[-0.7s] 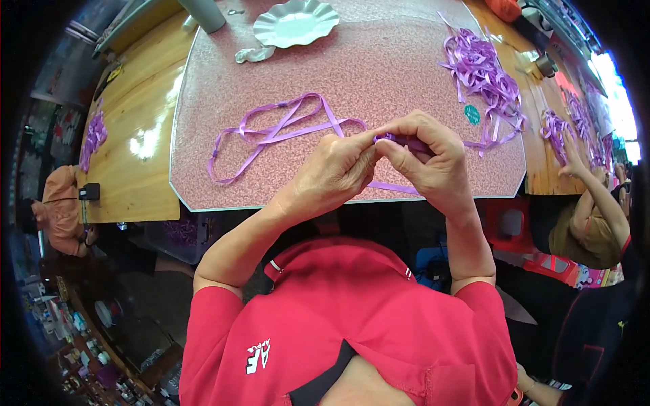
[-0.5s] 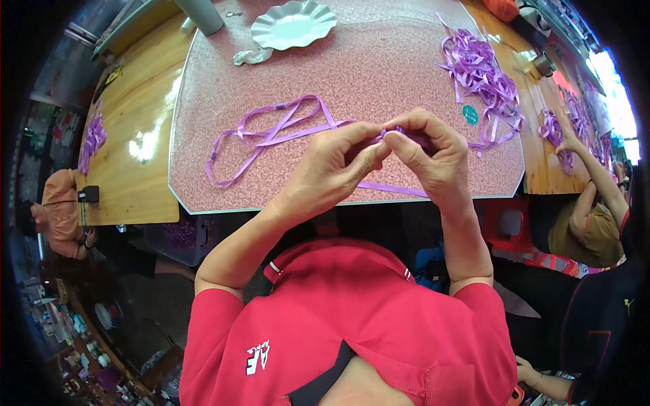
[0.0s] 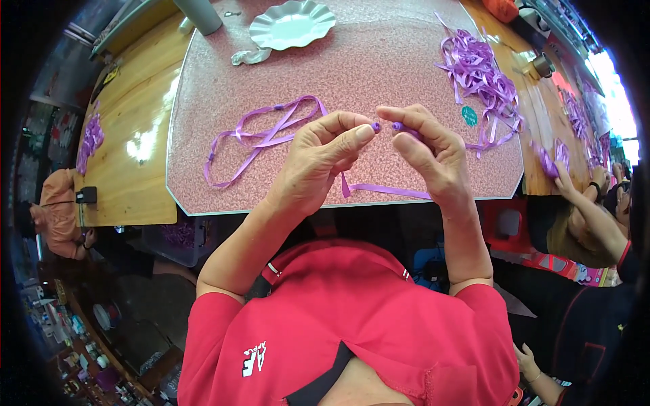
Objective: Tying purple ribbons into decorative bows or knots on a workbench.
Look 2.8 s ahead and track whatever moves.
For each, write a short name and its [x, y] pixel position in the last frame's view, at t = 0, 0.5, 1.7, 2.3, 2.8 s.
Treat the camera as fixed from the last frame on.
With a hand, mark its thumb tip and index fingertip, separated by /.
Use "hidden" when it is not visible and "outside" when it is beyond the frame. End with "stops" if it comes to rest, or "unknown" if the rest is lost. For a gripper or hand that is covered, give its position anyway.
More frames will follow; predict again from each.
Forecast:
purple ribbon lanyard with clasp: [398, 127] [383, 136] [379, 141] [373, 132] [353, 141]
left hand: [365, 130]/[371, 127] [371, 143]/[373, 130] [372, 147]/[373, 135] [368, 136]/[369, 129] [335, 133]/[343, 129]
right hand: [392, 137]/[382, 115] [393, 136]/[386, 124] [386, 150]/[387, 140] [378, 143]/[377, 124] [374, 150]/[369, 125]

